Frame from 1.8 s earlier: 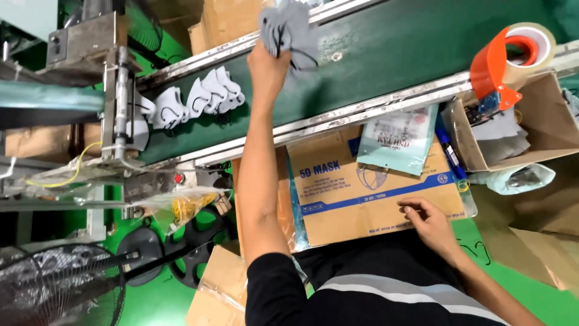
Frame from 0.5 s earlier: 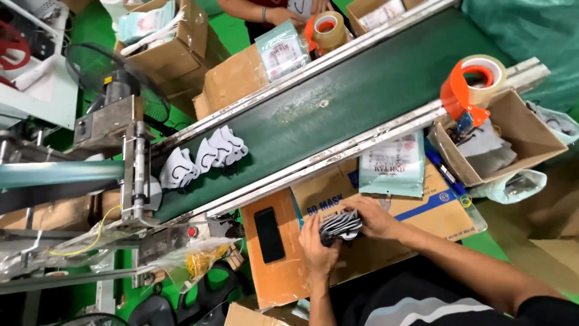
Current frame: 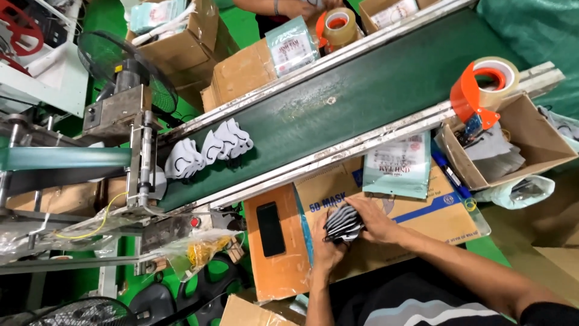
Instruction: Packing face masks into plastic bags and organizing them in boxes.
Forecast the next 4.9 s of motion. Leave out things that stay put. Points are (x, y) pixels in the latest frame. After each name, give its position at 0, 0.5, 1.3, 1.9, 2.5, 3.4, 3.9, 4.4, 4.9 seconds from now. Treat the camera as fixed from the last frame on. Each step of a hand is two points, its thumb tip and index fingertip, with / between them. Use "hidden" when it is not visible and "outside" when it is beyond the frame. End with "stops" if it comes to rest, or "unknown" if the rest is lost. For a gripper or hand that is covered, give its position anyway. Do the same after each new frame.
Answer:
stack of gray face masks: (344, 223) (306, 214) (311, 201) (320, 207) (334, 211) (341, 213) (373, 217) (388, 227) (375, 224)
printed teal plastic bag: (397, 165) (397, 165) (397, 165) (397, 165) (397, 165) (392, 163) (399, 159) (384, 185) (363, 193)
left hand: (348, 232)/(333, 211) (305, 224)/(305, 216) (303, 217)/(304, 209) (322, 226)/(316, 216) (334, 228)/(316, 214) (332, 221)/(323, 208) (360, 220)/(359, 209) (377, 226)/(377, 226) (360, 228)/(356, 220)
right hand: (356, 227)/(347, 198) (394, 190)/(391, 175) (379, 210)/(373, 204) (391, 204)/(388, 202) (369, 211)/(354, 189) (401, 193)/(394, 184) (400, 183)/(399, 179) (391, 198)/(391, 194) (383, 208)/(386, 187)

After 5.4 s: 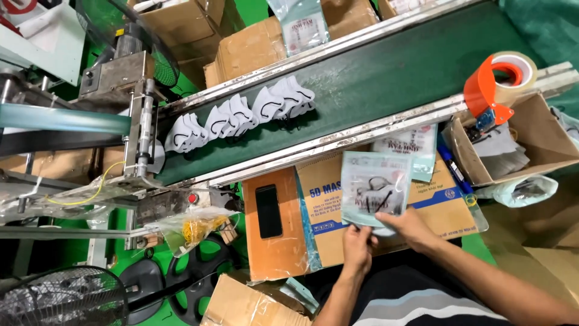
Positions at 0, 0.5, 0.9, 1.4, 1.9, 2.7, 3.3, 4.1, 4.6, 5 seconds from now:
stack of gray face masks: (378, 195) (375, 203) (389, 232) (383, 237) (392, 229) hidden hidden hidden hidden hidden
printed teal plastic bag: (375, 189) (369, 203) (383, 228) (382, 234) (390, 224) hidden hidden hidden hidden hidden
orange tape dispenser: (498, 86) (498, 86) (498, 86) (498, 86) (498, 86) (498, 86) (477, 90) (528, 118) hidden hidden
stack of gray face masks: (283, 100) (283, 100) (283, 100) (283, 100) (283, 100) (338, 85) (332, 125) (311, 198) (313, 207) (351, 183)
left hand: (367, 223)/(371, 223) (342, 212)/(347, 207) (363, 221)/(353, 203) (361, 229)/(363, 222) (359, 223)/(360, 217) (339, 101)/(337, 70) (326, 142)/(321, 131) (306, 205)/(295, 189) (311, 210)/(298, 195) (344, 200)/(339, 189)
right hand: (379, 214)/(376, 207) (372, 262)/(366, 249) (379, 216)/(377, 209) (378, 221)/(375, 217) (385, 214)/(381, 208) (466, 188)/(455, 180) (483, 106)/(483, 86) (524, 127)/(523, 124) unknown

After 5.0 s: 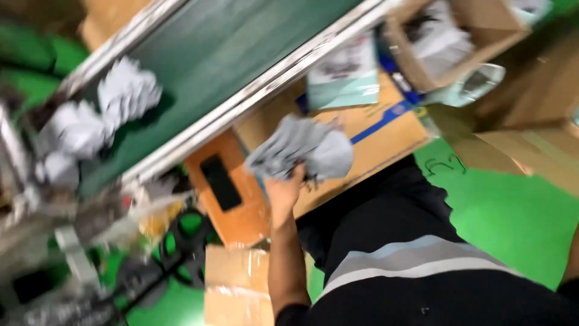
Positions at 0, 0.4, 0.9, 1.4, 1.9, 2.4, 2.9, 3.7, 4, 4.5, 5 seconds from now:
stack of gray face masks: (300, 150) (292, 164) (290, 158) (285, 151) (284, 152) (326, 162) (327, 168) (326, 157) (344, 193) (341, 200) (343, 200)
printed teal plastic bag: (343, 72) (343, 72) (343, 72) (343, 72) (334, 88) (299, 124) (305, 129) (316, 161) (335, 191) (334, 200) (336, 199)
left hand: (300, 166)/(291, 156) (293, 172)/(287, 152) (297, 179)/(259, 148) (288, 167)/(273, 154) (277, 165)/(259, 152) (315, 165)/(315, 161) (320, 176)/(314, 167) (294, 174)/(295, 167) (327, 188)/(323, 176) (330, 196)/(322, 188) (323, 196)/(319, 188)

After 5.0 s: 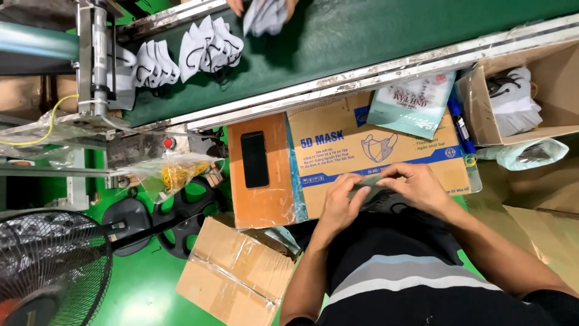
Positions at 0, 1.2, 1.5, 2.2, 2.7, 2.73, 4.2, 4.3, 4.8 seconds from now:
stack of gray face masks: (387, 197) (378, 192) (381, 192) (380, 177) hidden hidden hidden hidden hidden
printed teal plastic bag: (384, 193) (378, 188) (380, 188) (380, 170) hidden hidden hidden hidden hidden
stack of gray face masks: (210, 47) (210, 47) (210, 47) (210, 47) (304, 20) (301, 20) (351, 148) (356, 151) (346, 141)
left hand: (365, 189)/(364, 180) (357, 184)/(359, 177) (358, 187)/(360, 179) (330, 170)/(329, 168) (303, 54)/(289, 9) (300, 50)/(286, 8) (346, 166)/(330, 132) (349, 169)/(334, 133) (333, 157)/(331, 154)
right hand: (382, 183)/(381, 178) (374, 180)/(373, 175) (378, 182)/(374, 176) (394, 143)/(393, 137) (453, 138)/(453, 131) (439, 153)/(437, 147) (361, 159)/(358, 124) (362, 160)/(361, 122) (369, 151)/(374, 121)

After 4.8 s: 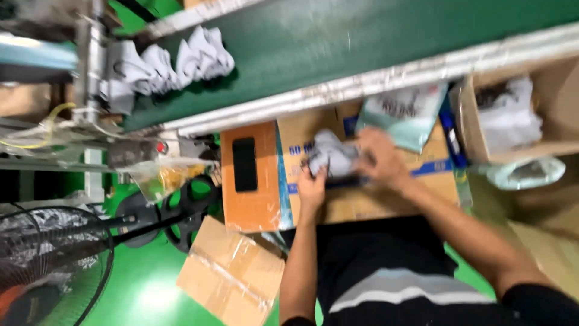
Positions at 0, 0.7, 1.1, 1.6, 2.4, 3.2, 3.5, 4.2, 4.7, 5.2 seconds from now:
stack of gray face masks: (332, 156) (328, 162) (348, 176) (348, 184) (381, 154) (369, 214) (366, 221) (366, 217) (363, 214) (359, 217)
printed teal plastic bag: (404, 112) (398, 116) (354, 135) (347, 144) (374, 151) (361, 210) (360, 218) (361, 214) stops
left hand: (323, 168)/(322, 164) (320, 169)/(321, 158) (340, 176)/(344, 171) (339, 184)/(340, 177) (326, 172)/(339, 161) (350, 203)/(339, 176) (354, 203)/(353, 193) (348, 201)/(347, 192) (336, 200)/(336, 193) (321, 199)/(317, 195)
right hand: (357, 165)/(361, 135) (396, 143)/(393, 135) (359, 171)/(355, 163) (350, 185)/(351, 179) (358, 180)/(356, 164) (383, 178)/(384, 174) (375, 192)/(372, 185) (383, 182)/(383, 177) (381, 182)/(381, 178) (367, 187)/(366, 179)

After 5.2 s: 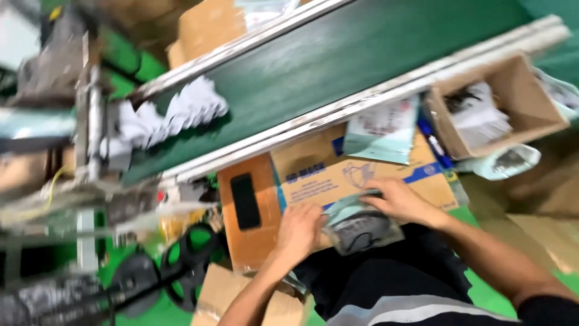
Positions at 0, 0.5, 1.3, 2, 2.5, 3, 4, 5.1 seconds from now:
stack of gray face masks: (196, 103) (196, 103) (243, 109) (337, 204) (319, 187) (317, 187) (360, 208) (367, 167)
printed teal plastic bag: (382, 129) (382, 129) (382, 129) (382, 129) (382, 129) (367, 137) (384, 146) (357, 163)
left hand: (324, 219)/(320, 215) (289, 166)/(280, 156) (246, 115)/(251, 103) (335, 217)/(303, 176) (317, 200)/(306, 191) (314, 199)/(308, 196) (344, 206)/(341, 203) (320, 196)/(333, 187)
right hand: (366, 201)/(363, 194) (450, 53)/(464, 38) (333, 197)/(331, 187) (347, 202)/(338, 181) (343, 189)/(348, 151) (362, 168)/(367, 141) (361, 171)/(365, 168) (350, 209)/(347, 195)

